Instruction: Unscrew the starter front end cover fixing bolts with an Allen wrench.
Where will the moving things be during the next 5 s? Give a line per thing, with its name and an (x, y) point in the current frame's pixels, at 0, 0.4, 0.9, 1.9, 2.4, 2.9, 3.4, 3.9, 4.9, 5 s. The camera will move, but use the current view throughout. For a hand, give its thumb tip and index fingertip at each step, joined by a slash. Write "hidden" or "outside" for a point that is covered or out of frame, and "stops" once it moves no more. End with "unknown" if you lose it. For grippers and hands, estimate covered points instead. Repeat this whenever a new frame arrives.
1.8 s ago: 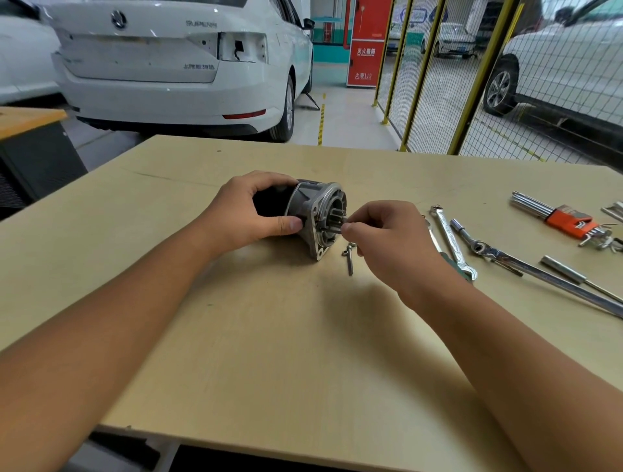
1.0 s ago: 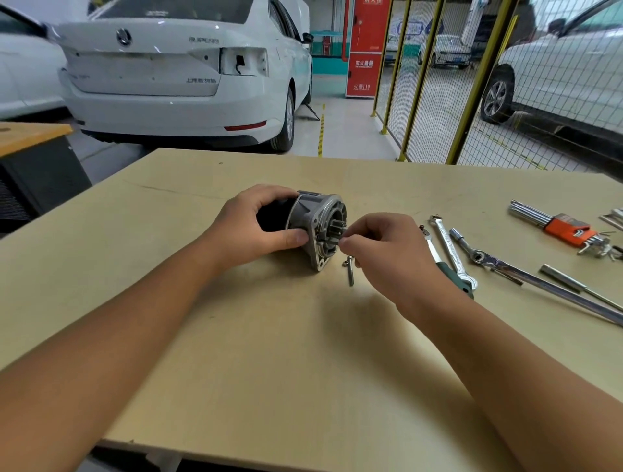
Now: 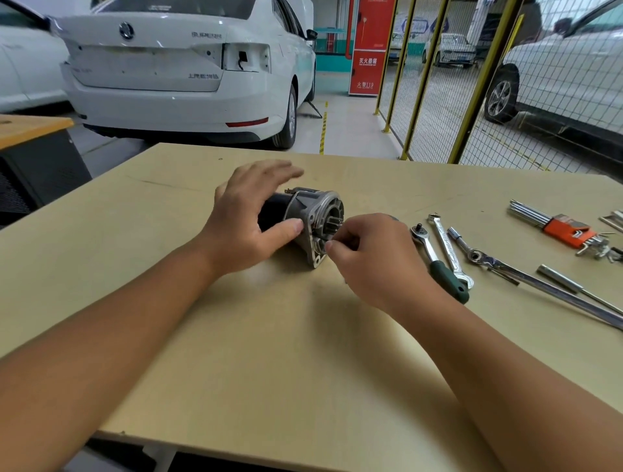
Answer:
black and silver starter motor: (297, 220) (313, 214) (316, 212) (316, 212) (294, 219) (294, 219) (296, 220) stops
small black Allen wrench: (324, 240) (328, 239) (332, 239) (329, 241) (332, 243) (332, 238) (334, 237) (344, 241) stops
left hand: (298, 224)/(299, 176) (324, 233)/(322, 233) (321, 235)/(315, 231) (325, 239)/(321, 232) (291, 237)/(286, 197) (288, 236)/(283, 187) (296, 231)/(286, 189) (301, 225)/(292, 193) stops
right hand: (331, 237)/(331, 250) (332, 238)/(331, 248) (339, 240)/(351, 273) (336, 239)/(343, 271) (333, 246)/(349, 264) (346, 236)/(349, 260) (343, 238)/(353, 250) (350, 242)/(361, 248) (361, 233)/(375, 253) (362, 235)/(377, 254)

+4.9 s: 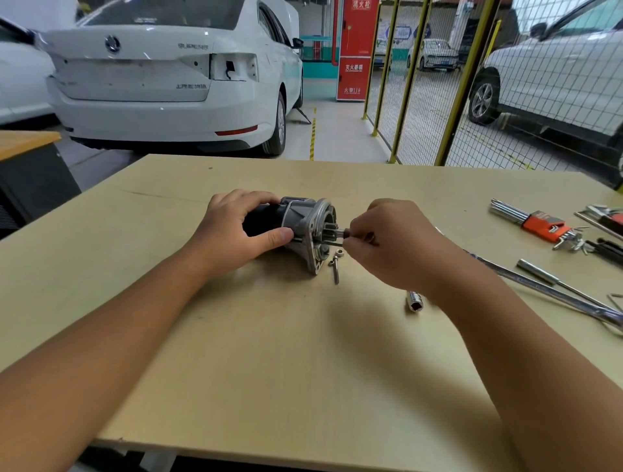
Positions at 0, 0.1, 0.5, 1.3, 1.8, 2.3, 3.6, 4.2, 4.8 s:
right hand: (348, 236)/(362, 254) (348, 237)/(364, 255) (340, 245)/(353, 246) (339, 247)/(347, 249) (339, 244)/(350, 252) (337, 239)/(347, 256) (344, 245)/(356, 254) (342, 250)/(348, 248) (339, 246)/(345, 248)

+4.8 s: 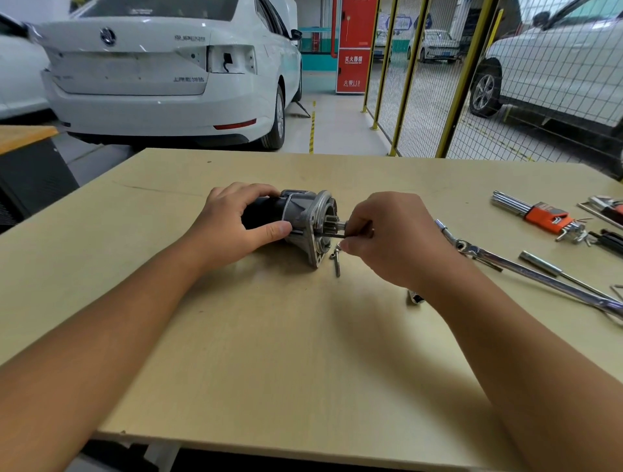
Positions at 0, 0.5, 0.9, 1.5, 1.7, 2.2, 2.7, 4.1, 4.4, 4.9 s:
right hand: (340, 238)/(346, 241) (339, 236)/(351, 249) (340, 245)/(350, 239) (338, 238)/(345, 244) (334, 241)/(344, 244) (349, 235)/(367, 253) (338, 240)/(353, 242) (344, 229)/(351, 246) (338, 236)/(349, 246) (335, 236)/(345, 240)

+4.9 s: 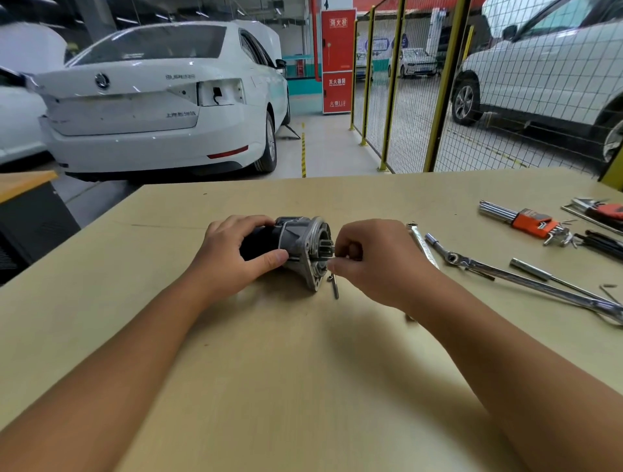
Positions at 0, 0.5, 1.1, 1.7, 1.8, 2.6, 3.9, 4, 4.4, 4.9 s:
right hand: (330, 259)/(340, 263) (337, 259)/(340, 267) (331, 259)/(342, 264) (337, 261)/(346, 267) (338, 261)/(347, 266) (335, 257)/(355, 277) (332, 269)/(339, 268) (326, 266)/(338, 268) (334, 259)/(344, 273) (325, 265)/(337, 268)

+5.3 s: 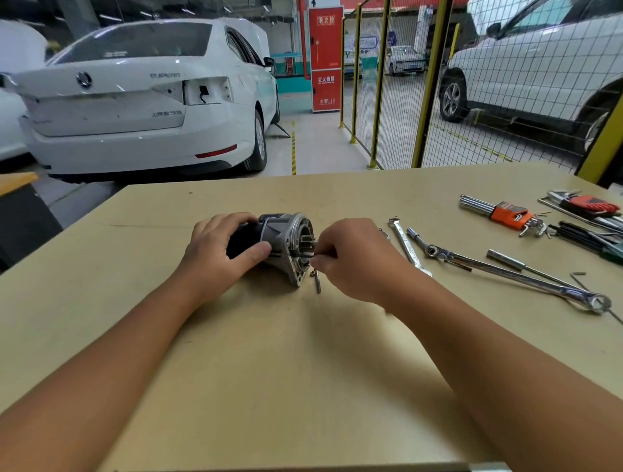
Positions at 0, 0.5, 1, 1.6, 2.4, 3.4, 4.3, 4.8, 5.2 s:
black and silver starter motor: (270, 241) (269, 243) (270, 242) (271, 242) (269, 242) (271, 244) (260, 224) (253, 205) (257, 193)
small black Allen wrench: (308, 256) (315, 254) (317, 252) (330, 263) (314, 250) (330, 263) (333, 234) (323, 184) (332, 172)
left hand: (264, 245)/(255, 218) (269, 254)/(257, 221) (267, 246)/(256, 219) (267, 248)/(257, 220) (267, 247)/(257, 220) (273, 270)/(268, 210) (255, 255)/(266, 220) (232, 231)/(255, 215) (229, 207)/(245, 202)
right hand: (314, 255)/(327, 269) (315, 255)/(322, 257) (321, 256)/(326, 251) (337, 276)/(343, 270) (298, 256)/(313, 266) (330, 281)/(334, 275) (320, 243)/(335, 254) (319, 185)/(325, 204) (315, 172)/(317, 153)

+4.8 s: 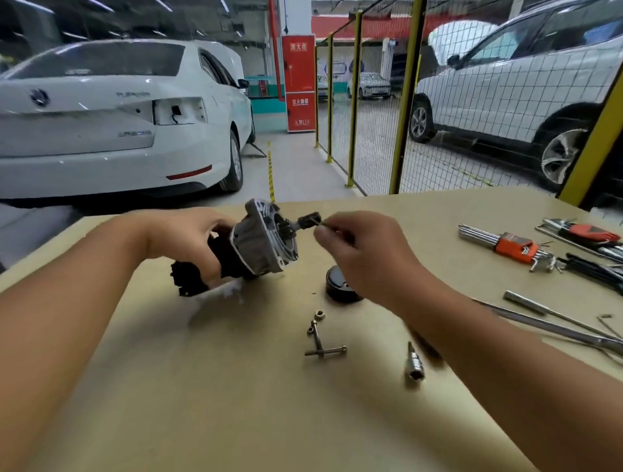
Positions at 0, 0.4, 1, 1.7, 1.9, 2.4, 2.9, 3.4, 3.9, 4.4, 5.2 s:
black and silver starter motor: (237, 249) (240, 232) (266, 229) (253, 268) (237, 284) (230, 288) (235, 297) stops
small black Allen wrench: (323, 226) (329, 207) (339, 215) (326, 226) (318, 249) (284, 261) (283, 267) (288, 272) stops
left hand: (211, 284)/(239, 261) (208, 251)/(226, 242) (288, 240)/(278, 215) (274, 242)/(247, 255) (255, 251)/(222, 266) (249, 252)/(227, 266) (259, 263)/(238, 272) (265, 266)/(246, 277) stops
right hand: (319, 227)/(327, 250) (309, 208)/(311, 185) (330, 217)/(331, 228) (312, 224)/(320, 240) (299, 248)/(312, 262) (286, 261)/(292, 271) (286, 267)/(293, 282) (294, 280)/(297, 286) (295, 284)/(295, 285) (292, 275)/(301, 286) (287, 271)/(302, 283)

